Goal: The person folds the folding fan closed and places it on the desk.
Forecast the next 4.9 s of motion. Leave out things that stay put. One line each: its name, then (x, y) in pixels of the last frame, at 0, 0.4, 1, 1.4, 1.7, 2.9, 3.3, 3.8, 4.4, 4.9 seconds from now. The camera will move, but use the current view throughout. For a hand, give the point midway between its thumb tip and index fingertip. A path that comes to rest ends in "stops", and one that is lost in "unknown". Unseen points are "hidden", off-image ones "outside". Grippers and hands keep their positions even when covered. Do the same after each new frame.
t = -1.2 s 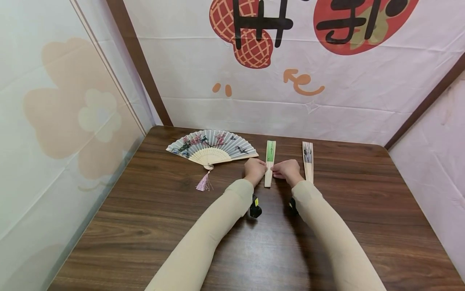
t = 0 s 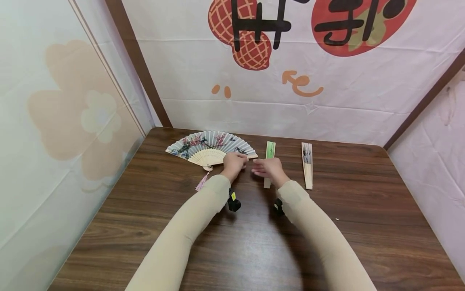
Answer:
left hand: (239, 160) (227, 152) (209, 144) (196, 143) (182, 142) (157, 149) stops
right hand: (245, 161) (236, 160) (227, 161) (223, 160) stops

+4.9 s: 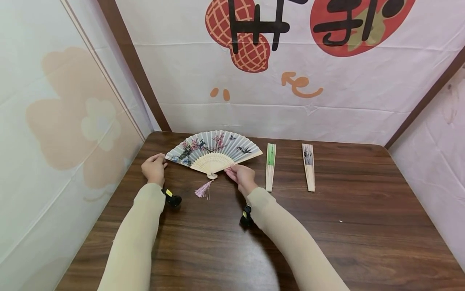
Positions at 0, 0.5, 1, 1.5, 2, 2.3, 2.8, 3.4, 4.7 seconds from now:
floral folding fan with pink tassel: (214, 152) (218, 149) (222, 146) stops
left hand: (155, 154) (158, 152) (164, 148) (166, 147) (163, 148) (166, 149) (174, 153) (186, 156) (189, 158)
right hand: (221, 165) (227, 164) (232, 163) (237, 162) (235, 162) stops

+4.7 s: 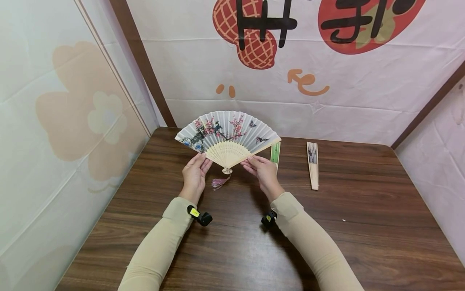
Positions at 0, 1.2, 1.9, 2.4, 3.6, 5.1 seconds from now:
floral folding fan with pink tassel: (227, 141) (227, 143) (227, 144) (227, 145) (227, 147) (229, 151)
left hand: (194, 154) (196, 154) (197, 154) (197, 154) (200, 155) (204, 157)

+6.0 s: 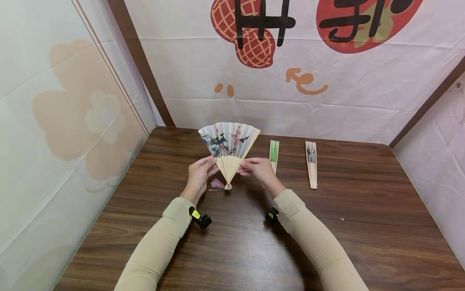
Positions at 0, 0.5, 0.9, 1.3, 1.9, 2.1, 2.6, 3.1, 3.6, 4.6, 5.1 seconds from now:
left hand: (206, 158) (208, 159) (209, 159) (211, 160) (213, 161) (214, 161) (213, 161) (213, 161) (214, 161) (217, 162) (218, 162)
right hand: (231, 163) (230, 164) (230, 165) (229, 166) (229, 166) (229, 166) (227, 168) stops

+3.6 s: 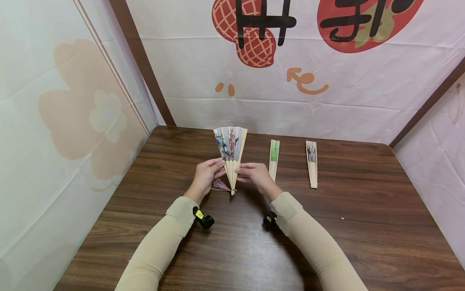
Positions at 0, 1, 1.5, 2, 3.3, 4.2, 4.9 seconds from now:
left hand: (214, 160) (218, 161) (219, 161) (220, 163) (222, 164) (226, 156) (227, 159)

